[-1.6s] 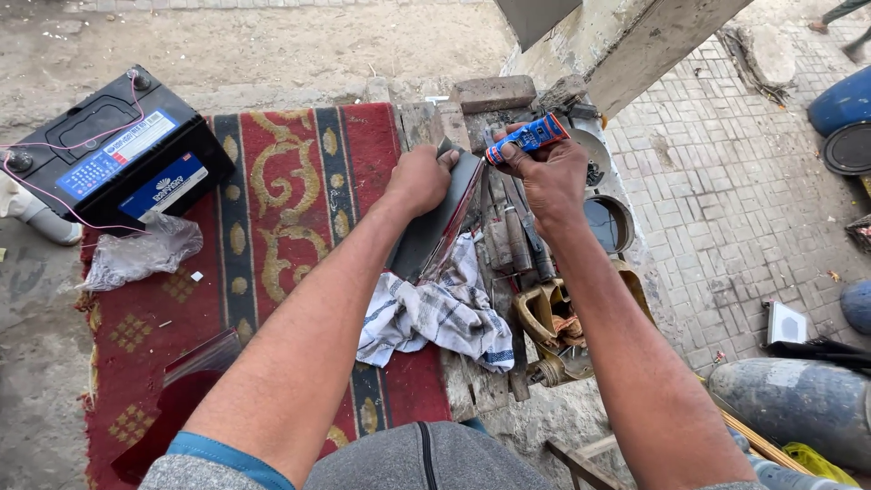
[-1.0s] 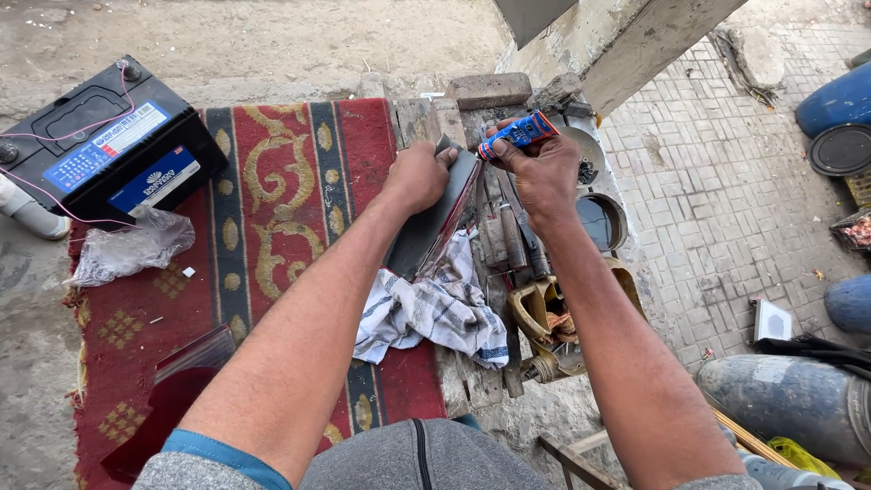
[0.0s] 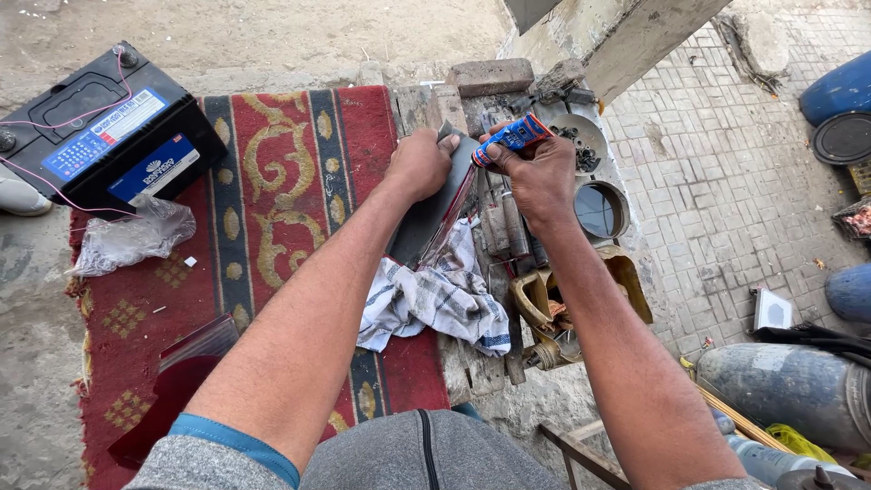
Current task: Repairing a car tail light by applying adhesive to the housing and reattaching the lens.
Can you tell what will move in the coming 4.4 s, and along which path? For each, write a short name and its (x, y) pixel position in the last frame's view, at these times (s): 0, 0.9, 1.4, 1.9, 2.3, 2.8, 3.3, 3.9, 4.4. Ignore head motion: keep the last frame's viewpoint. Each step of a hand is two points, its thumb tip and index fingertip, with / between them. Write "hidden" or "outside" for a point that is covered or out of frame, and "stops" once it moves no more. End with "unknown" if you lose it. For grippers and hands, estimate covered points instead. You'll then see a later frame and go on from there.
blue adhesive tube: (509, 139) (493, 163) (480, 184) (471, 200) (464, 212) (461, 224) (452, 244) (450, 315) (414, 370)
right hand: (483, 143)/(489, 130) (466, 167)/(472, 154) (455, 188)/(459, 174) (444, 203)/(447, 186) (441, 217)/(443, 203) (435, 229)/(436, 218) (428, 247)/(425, 238) (434, 327)/(434, 310) (458, 275)/(457, 269)

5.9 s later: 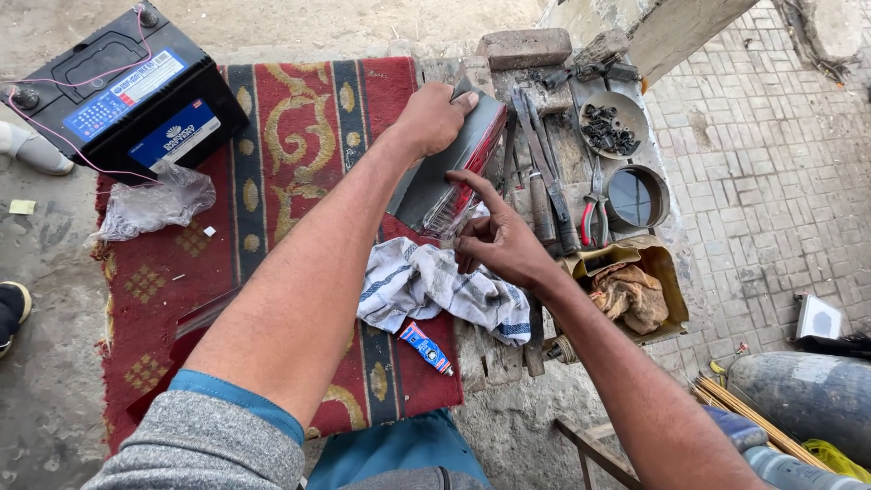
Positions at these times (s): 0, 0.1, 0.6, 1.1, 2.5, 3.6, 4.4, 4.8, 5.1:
black and red tail light housing: (448, 166) (447, 167) (452, 162) (457, 164) (442, 165) (456, 180) (457, 176) (456, 180) (461, 184)
left hand: (475, 95)/(458, 116) (474, 95)/(457, 115) (476, 93)/(459, 114) (483, 93)/(467, 118) (468, 92)/(459, 113) (483, 100)/(476, 118) (478, 98)/(472, 115) (484, 103)/(475, 119) (494, 108)/(484, 123)
right hand: (464, 247)/(450, 174) (460, 253)/(443, 181) (444, 299)/(415, 232) (479, 272)/(494, 192) (500, 185)/(513, 111) (525, 174)/(529, 84) (517, 188)/(548, 89) (525, 190)/(524, 113) (553, 200)/(556, 118)

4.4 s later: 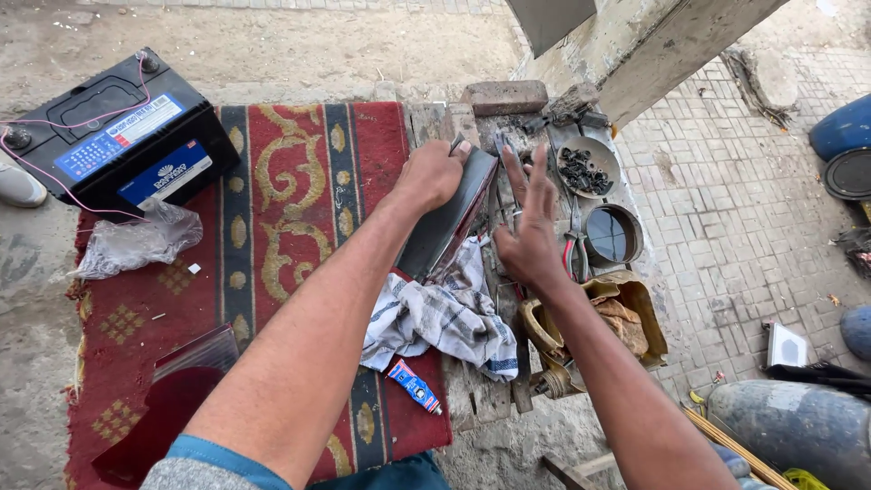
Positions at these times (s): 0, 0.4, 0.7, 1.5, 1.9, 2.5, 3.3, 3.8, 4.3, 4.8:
left hand: (468, 148)/(461, 162) (474, 153)/(464, 166) (483, 157)/(472, 170) (470, 152)/(461, 169) (470, 152)/(461, 168) (461, 148)/(456, 166) (466, 151)/(460, 167) (467, 152)/(459, 166) (469, 155)/(460, 169) (472, 159)/(465, 171)
right hand: (506, 231)/(533, 144) (513, 233)/(512, 164) (539, 242)/(541, 168) (518, 220)/(491, 158) (526, 215)/(486, 172) (507, 237)/(504, 157) (502, 248)/(514, 157) (524, 255)/(510, 185) (507, 260)/(509, 176) (529, 260)/(512, 185)

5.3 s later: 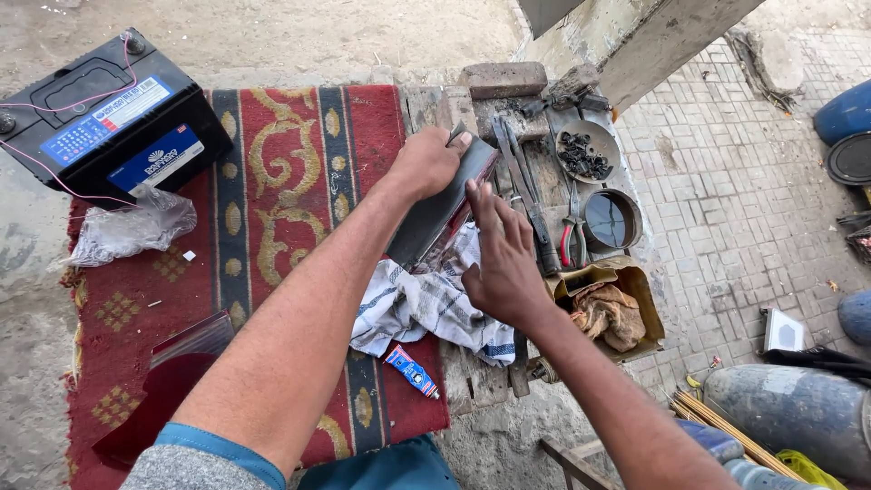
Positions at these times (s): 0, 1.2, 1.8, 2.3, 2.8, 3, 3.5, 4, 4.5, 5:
left hand: (469, 139)/(459, 151) (475, 140)/(465, 154) (474, 141)/(463, 152) (471, 142)/(461, 154) (475, 141)/(463, 157) (478, 141)/(465, 156) (483, 145)/(468, 164) (476, 145)/(462, 167) (473, 153)/(460, 171) (475, 155)/(461, 178)
right hand: (478, 270)/(484, 188) (476, 308)/(447, 246) (482, 291)/(488, 189) (442, 340)/(458, 238) (510, 231)/(549, 142) (502, 222)/(521, 141) (528, 238)/(527, 160) (524, 235)/(535, 153) (519, 225)/(558, 155) (512, 219)/(546, 149)

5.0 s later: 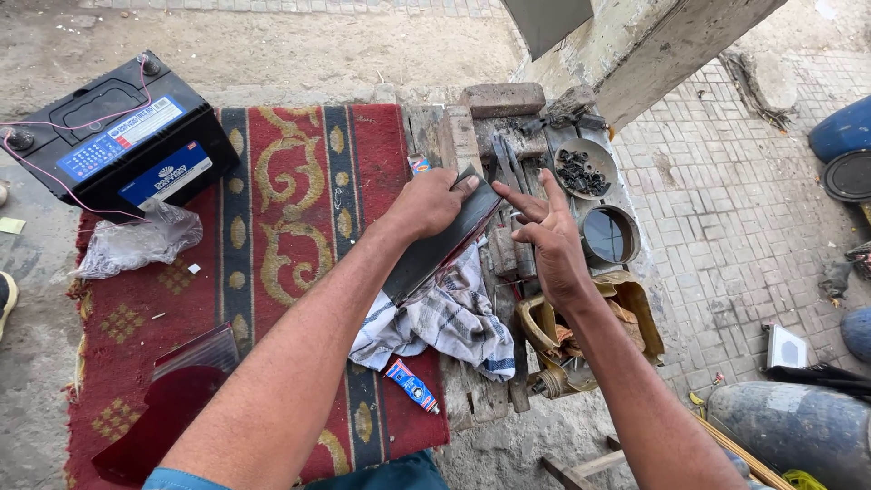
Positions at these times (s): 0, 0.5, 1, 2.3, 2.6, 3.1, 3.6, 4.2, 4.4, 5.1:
black and red tail light housing: (438, 242) (437, 240) (431, 240) (421, 234) (419, 235) (426, 233) (429, 234) (433, 234) (434, 243) (402, 269)
left hand: (477, 176)/(463, 197) (471, 175)/(458, 198) (466, 176)/(453, 199) (444, 166)/(438, 191) (447, 163)/(439, 190) (456, 165)/(447, 189) (459, 163)/(451, 191) (462, 165)/(454, 193) (469, 165)/(459, 194) (437, 224)/(423, 245)
right hand: (512, 239)/(546, 171) (502, 255)/(546, 192) (490, 240)/(536, 182) (478, 207)/(507, 172) (459, 221)/(502, 163) (453, 258)/(484, 189) (474, 236)/(488, 170) (511, 205)/(535, 149) (485, 211)/(510, 147) (534, 219)/(537, 183)

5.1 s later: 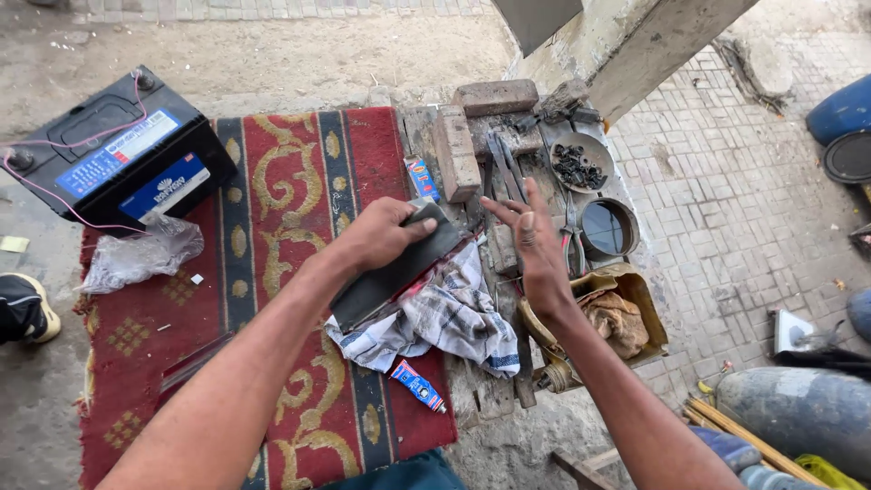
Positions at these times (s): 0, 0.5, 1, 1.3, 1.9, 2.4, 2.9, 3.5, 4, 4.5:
black and red tail light housing: (401, 269) (366, 277) (363, 281) (363, 280) (366, 279) (364, 278) (367, 279) (367, 279) (367, 281) (378, 270)
left hand: (434, 223)/(421, 245) (391, 218)/(367, 260) (393, 228)/(369, 268) (395, 225)/(372, 265) (398, 225)/(377, 264) (398, 224)/(375, 264) (400, 225)/(379, 263) (402, 230)/(377, 268) (410, 232)/(383, 268) (409, 217)/(392, 255)
right hand: (529, 214)/(531, 179) (422, 305)/(455, 231) (424, 324)/(446, 251) (409, 324)/(435, 250) (408, 326)/(431, 249) (403, 332)/(424, 260) (416, 326)/(451, 255) (435, 290)/(460, 227) (426, 282)/(449, 224) (532, 230)/(563, 190)

